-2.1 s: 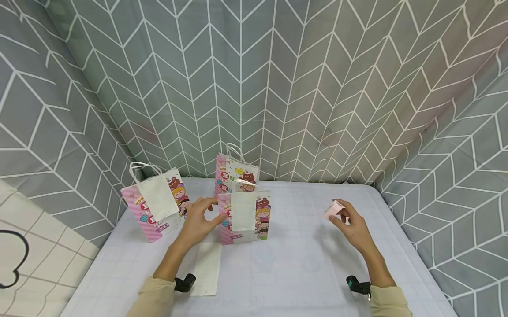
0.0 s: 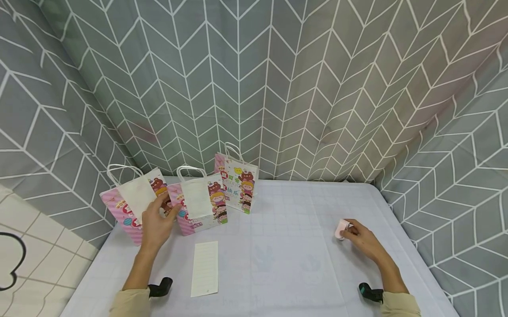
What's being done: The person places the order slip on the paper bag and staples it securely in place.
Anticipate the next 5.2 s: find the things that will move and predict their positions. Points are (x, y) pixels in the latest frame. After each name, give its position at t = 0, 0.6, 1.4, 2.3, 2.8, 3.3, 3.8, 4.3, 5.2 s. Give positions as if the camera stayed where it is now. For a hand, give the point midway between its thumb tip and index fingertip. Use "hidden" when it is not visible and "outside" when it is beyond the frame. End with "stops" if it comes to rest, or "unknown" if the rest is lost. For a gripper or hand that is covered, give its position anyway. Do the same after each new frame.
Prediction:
left hand: (171, 200) (163, 201) (162, 201) (159, 202) (158, 207) (165, 214) (165, 226) (182, 242) (200, 252)
right hand: (341, 228) (346, 230) (348, 229) (348, 223) (334, 212) (313, 204) (289, 200) (266, 199) (256, 189)

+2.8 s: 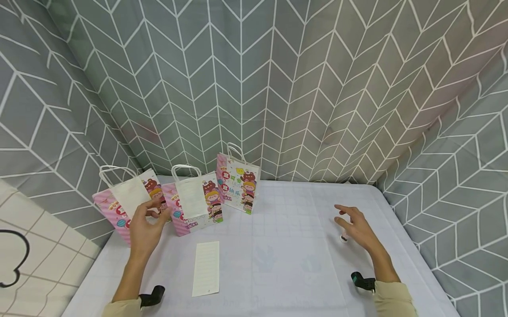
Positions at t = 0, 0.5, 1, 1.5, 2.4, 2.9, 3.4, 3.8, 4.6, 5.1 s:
pink cartoon paper bag: (238, 184) (238, 184) (238, 184) (238, 184) (238, 184) (238, 184) (239, 185) (241, 186) (248, 193) (250, 200)
left hand: (160, 206) (167, 214) (167, 225) (184, 241) (201, 251) (203, 253) (204, 255) (205, 255) (206, 259) (215, 251)
right hand: (336, 213) (315, 205) (291, 200) (268, 199) (258, 189) (253, 189) (252, 190) (255, 191) (263, 197) (267, 203)

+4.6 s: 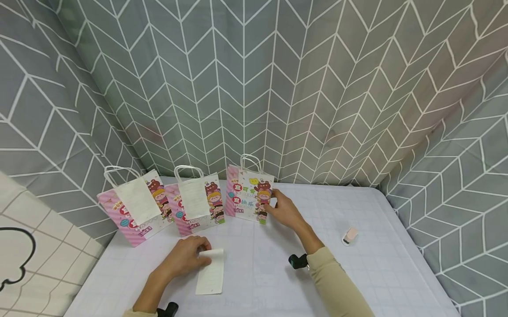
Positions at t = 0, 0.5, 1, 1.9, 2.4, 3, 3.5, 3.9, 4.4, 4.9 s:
pink cartoon paper bag: (249, 195) (252, 201) (254, 205) (256, 210) (255, 216) (256, 224) (256, 227) stops
white paper order slip: (210, 269) (215, 268) (223, 257) (250, 221) (253, 216) (253, 218) (252, 221) stops
left hand: (207, 260) (216, 252) (225, 243) (236, 218) (239, 213) (239, 213) (239, 213) (245, 209) (246, 210) (241, 207)
right hand: (264, 199) (268, 204) (271, 210) (273, 215) (274, 221) (274, 227) stops

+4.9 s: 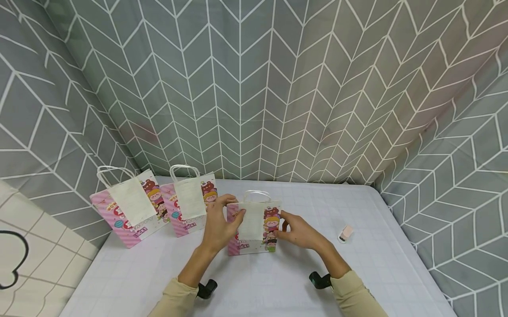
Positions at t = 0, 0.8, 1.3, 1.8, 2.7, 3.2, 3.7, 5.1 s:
small pink stapler: (346, 233) (346, 233) (346, 233) (345, 233) (342, 235) (330, 219) (300, 198) (262, 199)
left hand: (238, 206) (243, 209) (243, 212) (243, 212) (244, 212) (244, 213) (245, 213) (249, 212)
right hand: (272, 229) (282, 227) (328, 218) (344, 228) (340, 232) (327, 218) (296, 197) (255, 200)

